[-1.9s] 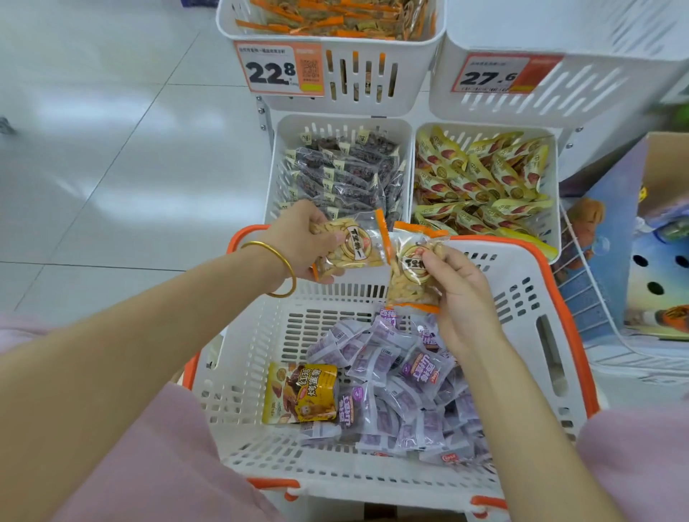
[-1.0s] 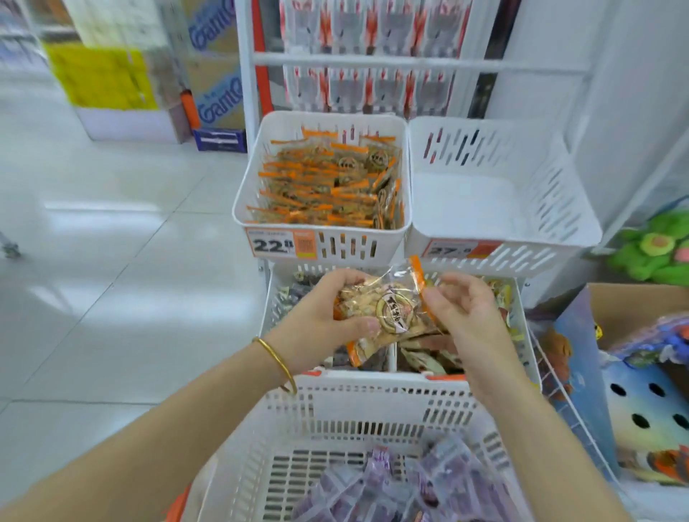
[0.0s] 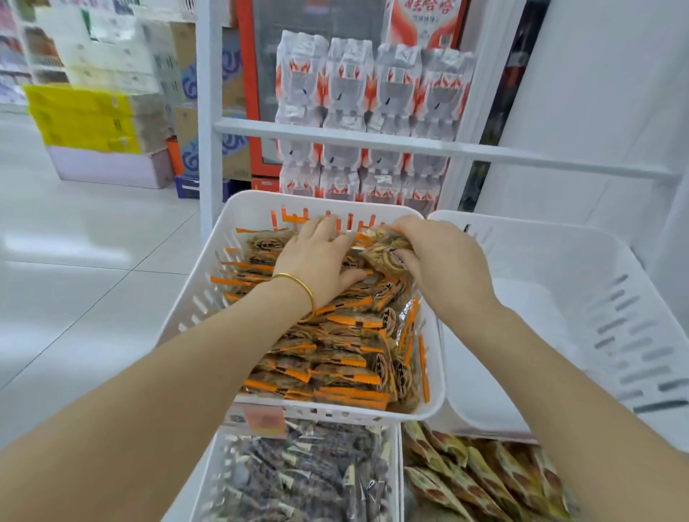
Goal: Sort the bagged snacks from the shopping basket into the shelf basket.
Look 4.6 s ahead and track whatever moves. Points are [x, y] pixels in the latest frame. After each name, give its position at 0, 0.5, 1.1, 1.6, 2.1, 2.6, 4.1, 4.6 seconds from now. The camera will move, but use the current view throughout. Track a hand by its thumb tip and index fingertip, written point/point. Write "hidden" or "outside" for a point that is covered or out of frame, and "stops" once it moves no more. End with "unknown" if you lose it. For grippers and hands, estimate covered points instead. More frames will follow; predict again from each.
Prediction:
orange-edged clear snack packet: [382, 248] [379, 252] [363, 247] [356, 253] [357, 255] [367, 262] [371, 257] hidden
orange-edged clear snack packet: [388, 254] [385, 258] [365, 252] [359, 257] [359, 259] [372, 266] [374, 259] hidden
left hand: [365, 265]/[354, 225] [357, 262]/[350, 238] [344, 270]/[344, 254] [329, 257]/[332, 254] [331, 258]/[332, 249] [320, 263]/[333, 253] [334, 259]/[340, 240] [339, 265]/[346, 226]
right hand: [397, 246]/[392, 233] [405, 253]/[399, 244] [370, 246]/[366, 224] [371, 259]/[355, 234] [385, 248]/[358, 226] [413, 261]/[403, 257] [405, 229]/[394, 225] [369, 273]/[377, 218]

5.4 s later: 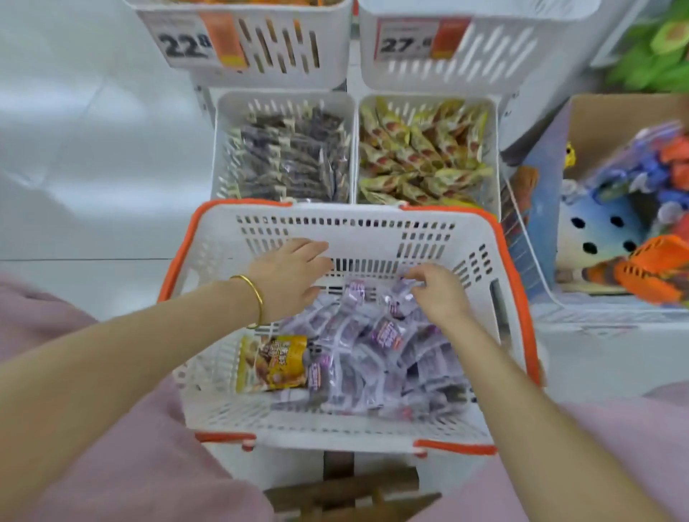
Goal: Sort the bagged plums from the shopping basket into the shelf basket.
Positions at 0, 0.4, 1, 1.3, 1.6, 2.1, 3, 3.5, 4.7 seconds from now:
yellow snack pouch: [272, 363] [272, 363] [262, 363] [268, 364] [324, 280] [423, 197] [512, 131] [488, 178] hidden
left hand: [322, 283]/[337, 255] [322, 270]/[335, 246] [287, 279]/[302, 256] [251, 292]/[261, 276] [318, 270]/[301, 228] [425, 207]/[424, 177] [468, 164]/[480, 130] [454, 164]/[469, 130] [331, 296]/[353, 276]
right hand: [419, 286]/[409, 272] [400, 299]/[398, 281] [278, 365]/[279, 343] [291, 355]/[287, 342] [332, 286]/[333, 277] [418, 205]/[424, 196] [519, 145]/[525, 136] [507, 188]/[493, 177] [438, 325]/[422, 281]

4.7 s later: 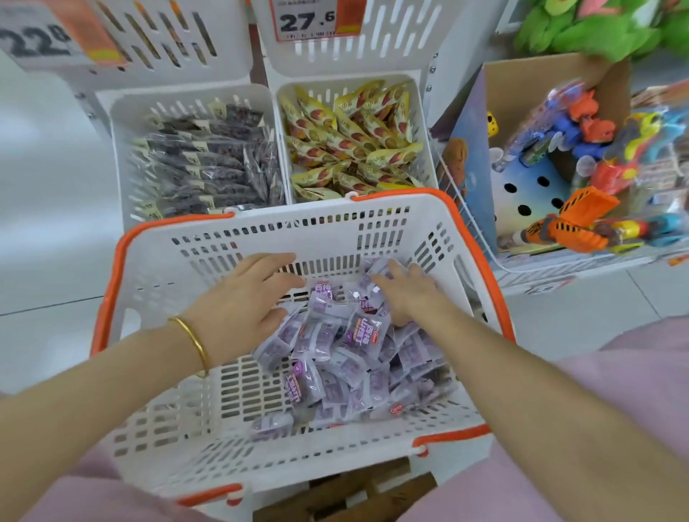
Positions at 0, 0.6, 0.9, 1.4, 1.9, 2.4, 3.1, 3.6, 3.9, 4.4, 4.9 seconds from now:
first pair of purple plum packets: hidden [370, 271] [329, 244] [330, 212] [321, 23] outside outside outside stops
purple plum packet: hidden hidden hidden hidden hidden hidden hidden hidden hidden [381, 335] [369, 307]
left hand: [277, 308]/[298, 281] [322, 265]/[307, 226] [314, 231]/[319, 224] [310, 177]/[313, 198] [330, 71]/outside [271, 49]/outside [262, 57]/outside [254, 38]/outside [284, 246]/[299, 213] [310, 258]/[323, 230] [333, 265]/[344, 242]
right hand: [398, 312]/[375, 270] [383, 271]/[372, 246] [347, 244]/[331, 223] [343, 182]/[348, 168] [320, 35]/outside [282, 2]/outside outside outside [373, 228]/[361, 229] [364, 332]/[376, 277] [379, 307]/[383, 282]

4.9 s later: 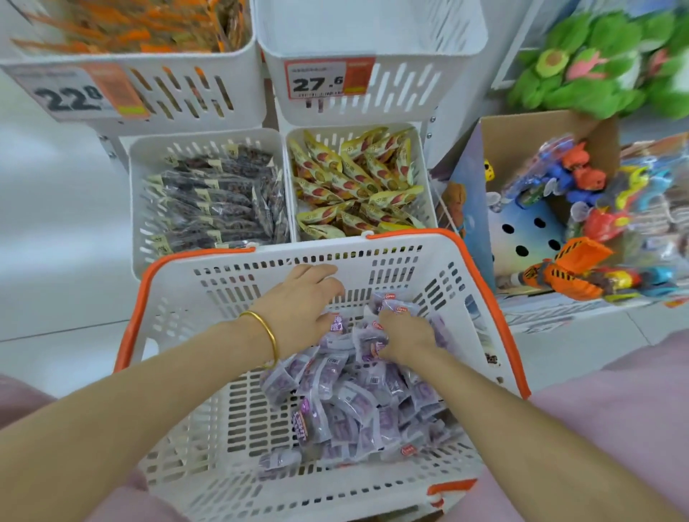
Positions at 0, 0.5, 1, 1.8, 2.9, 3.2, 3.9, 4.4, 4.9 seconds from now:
purple plum packet: [369, 344] [342, 274] [306, 232] [315, 218] [297, 17] [301, 26] [303, 17] stops
purple plum packet: hidden [368, 289] [368, 239] [361, 248] [302, 29] [302, 48] [306, 29] stops
left hand: [335, 307]/[346, 283] [337, 267]/[344, 262] [285, 232]/[297, 236] [296, 218]/[312, 219] [305, 86]/[268, 17] [297, 98]/[269, 34] [298, 302]/[298, 279] [290, 325]/[297, 301] [288, 322]/[293, 300]
right hand: [379, 345]/[383, 320] [359, 309]/[355, 261] [370, 247]/[367, 231] [366, 229]/[365, 218] [300, 24]/outside [303, 47]/[299, 24] [365, 263]/[357, 258] [326, 341]/[325, 316] [326, 341]/[323, 324]

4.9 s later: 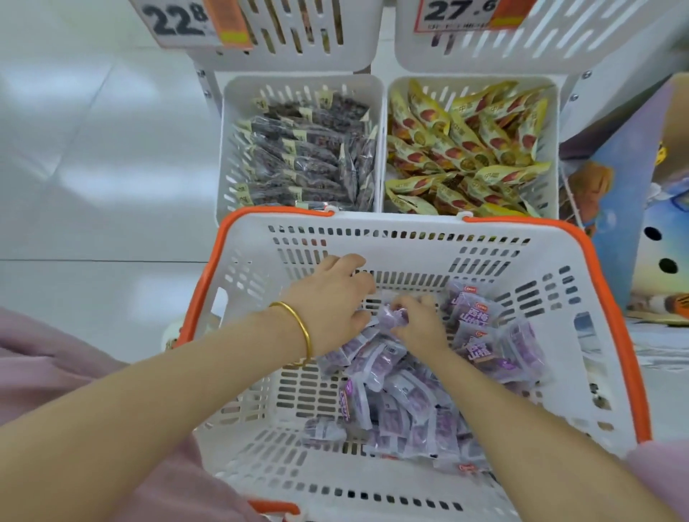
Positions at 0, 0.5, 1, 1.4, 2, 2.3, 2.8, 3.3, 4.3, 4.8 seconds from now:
purple plum packet: [392, 316] [414, 260] [395, 254] [392, 209] [390, 209] [405, 206] [418, 208] outside outside hidden
purple plum packet: hidden [437, 280] [460, 230] [492, 190] [475, 217] [482, 228] [468, 216] outside [497, 2] hidden
left hand: [365, 303]/[372, 279] [428, 326]/[442, 240] [400, 161]/[432, 218] [405, 194]/[433, 201] [431, 200]/[413, 215] [418, 167]/[419, 193] [487, 188]/[444, 192] [569, 20]/outside outside [408, 329]/[425, 301]
right hand: [392, 324]/[391, 306] [430, 262]/[442, 222] [498, 212]/[497, 207] [497, 207]/[528, 165] [455, 218]/[471, 195] [507, 189]/[500, 181] [484, 187]/[499, 191] outside outside [488, 304]/[469, 298]

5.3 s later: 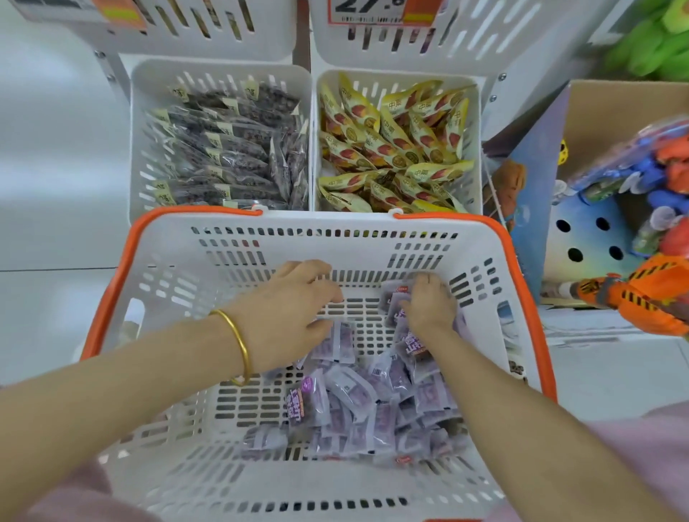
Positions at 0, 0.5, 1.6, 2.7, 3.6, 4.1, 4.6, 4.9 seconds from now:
second pair of purple plum packets: [401, 302] [380, 289] [358, 251] outside hidden hidden outside outside
third pair of purple plum packets: hidden hidden [420, 346] [420, 346] [420, 346] [405, 338] [354, 290] [349, 273]
left hand: [333, 309]/[349, 283] [329, 295]/[332, 234] [375, 293]/[358, 233] outside [327, 358]/[336, 343] [348, 348]/[365, 323] [376, 280]/[372, 293] [323, 285]/[346, 270]
right hand: [409, 296]/[418, 277] [381, 276]/[397, 266] [365, 204]/[398, 172] outside [443, 313]/[419, 295] [399, 346]/[423, 332] [333, 312]/[363, 321] [394, 305]/[375, 233]

